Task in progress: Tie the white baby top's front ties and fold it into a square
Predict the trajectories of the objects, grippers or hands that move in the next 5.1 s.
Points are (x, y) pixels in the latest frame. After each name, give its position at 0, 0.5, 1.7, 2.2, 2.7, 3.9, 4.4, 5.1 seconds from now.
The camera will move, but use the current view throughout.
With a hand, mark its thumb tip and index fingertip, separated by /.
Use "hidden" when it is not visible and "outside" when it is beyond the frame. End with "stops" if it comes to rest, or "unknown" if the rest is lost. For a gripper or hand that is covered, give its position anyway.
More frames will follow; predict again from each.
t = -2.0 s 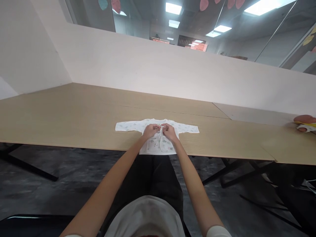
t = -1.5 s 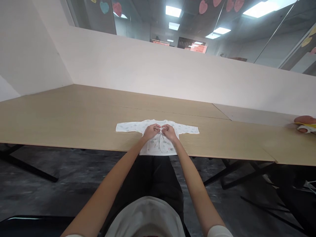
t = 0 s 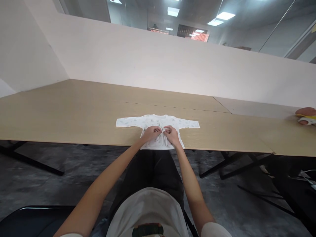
white patterned baby top: (159, 132) (159, 132) (160, 132) (161, 131) (157, 111) (160, 129) stops
left hand: (161, 131)/(162, 132) (161, 131)/(162, 132) (159, 134)/(160, 133) (149, 120)/(148, 117) (137, 98)/(136, 96) (121, 127)/(125, 126) (120, 127)/(118, 125) (121, 124)/(118, 119)
right hand: (165, 133)/(164, 129) (164, 133)/(162, 130) (165, 134)/(163, 131) (174, 119)/(173, 118) unknown

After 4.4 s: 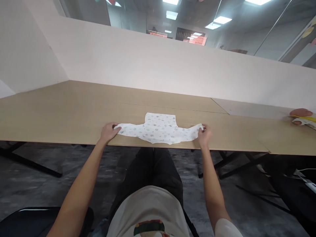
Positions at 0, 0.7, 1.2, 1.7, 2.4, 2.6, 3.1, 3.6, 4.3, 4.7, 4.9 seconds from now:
left hand: (121, 127)/(119, 126) (122, 125)/(118, 119) (167, 129)/(171, 124) (149, 137)/(152, 136) (145, 137)/(147, 137) (143, 132)/(144, 132) (149, 118)/(150, 118) (149, 121)/(149, 122) stops
right hand: (201, 129)/(201, 125) (145, 149)/(143, 145) (127, 189)/(129, 191) (165, 156)/(161, 154) (181, 139)/(176, 138) (185, 133)/(181, 132) (178, 123)/(177, 123) stops

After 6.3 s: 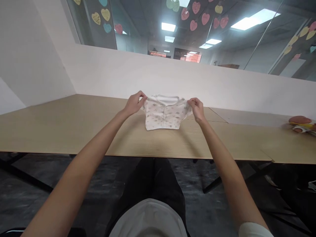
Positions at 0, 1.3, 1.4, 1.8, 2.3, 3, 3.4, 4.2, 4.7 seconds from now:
white patterned baby top: (164, 112) (160, 141) stops
left hand: (147, 97)/(145, 98) (126, 127)/(124, 127) (128, 126)/(127, 127) (159, 129)/(160, 131) (159, 130)/(159, 132) (159, 129)/(159, 130) (160, 128)/(160, 130) (161, 135)/(161, 135) (160, 135)/(161, 136)
right hand: (187, 100)/(189, 102) (195, 131)/(192, 130) (194, 130)/(190, 128) (163, 129)/(161, 130) (163, 131)/(161, 131) (163, 130)/(161, 130) (164, 130)/(161, 130) (164, 127)/(163, 126) (163, 136)/(160, 134)

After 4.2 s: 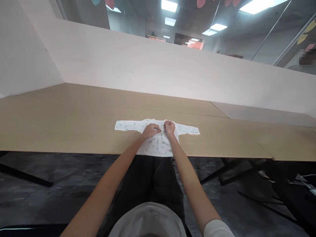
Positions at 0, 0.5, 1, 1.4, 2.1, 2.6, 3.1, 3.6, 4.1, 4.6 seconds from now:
left hand: (160, 131)/(160, 131) (159, 131)/(160, 132) (159, 131)/(161, 131) (161, 133)/(161, 131) (159, 140)/(158, 141) (158, 140)/(158, 142) (159, 140)/(159, 143) (161, 140)/(160, 142) (152, 133)/(153, 130) (154, 132)/(154, 128)
right hand: (164, 123)/(162, 121) (162, 132)/(159, 130) (163, 131)/(162, 128) (162, 131)/(162, 128) (163, 140)/(161, 138) (163, 141)/(161, 138) (162, 141)/(162, 139) (162, 138)/(161, 137) (160, 141)/(158, 135) (168, 137)/(163, 131)

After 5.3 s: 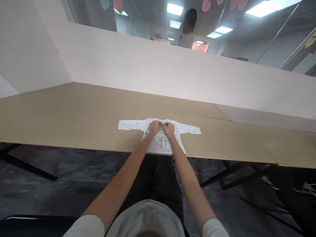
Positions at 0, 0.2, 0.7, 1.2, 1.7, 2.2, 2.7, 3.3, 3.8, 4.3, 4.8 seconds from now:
left hand: (162, 125)/(163, 124) (161, 124)/(163, 124) (161, 123)/(163, 123) (161, 124)/(162, 125) (158, 124)/(160, 125) (160, 128)/(163, 127) (162, 129)/(163, 130) (162, 128)/(163, 129) (163, 127)/(163, 128) (161, 129)/(162, 130) (158, 138)/(163, 139)
right hand: (165, 125)/(163, 125) (166, 125)/(162, 124) (165, 125)/(162, 124) (163, 125)/(163, 125) (166, 125)/(163, 125) (161, 128)/(161, 127) (165, 129)/(163, 124) (165, 130)/(164, 125) (165, 130)/(164, 126) (166, 130)/(165, 126) (161, 138)/(163, 138)

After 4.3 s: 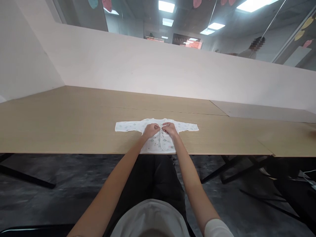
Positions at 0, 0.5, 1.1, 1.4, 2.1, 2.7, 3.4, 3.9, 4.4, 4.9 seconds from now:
white patterned baby top: (159, 136) (158, 136) (160, 136) (160, 136) (160, 136) (160, 136) (160, 136) (159, 110) (161, 134) (163, 135)
left hand: (159, 129)/(160, 129) (157, 138)/(161, 138) (162, 137)/(163, 138) (162, 136)/(162, 136) (161, 137)/(163, 137) (160, 138)/(161, 137) (141, 123)/(140, 122) (134, 97)/(130, 96) (131, 138)/(132, 139) (115, 136)/(121, 136)
right hand: (164, 129)/(163, 125) (159, 138)/(161, 137) (165, 137)/(163, 136) (165, 135)/(162, 135) (164, 138)/(164, 135) (165, 138)/(163, 136) (178, 122)/(178, 123) (188, 100)/(190, 101) (189, 140)/(186, 141) (207, 144)/(202, 140)

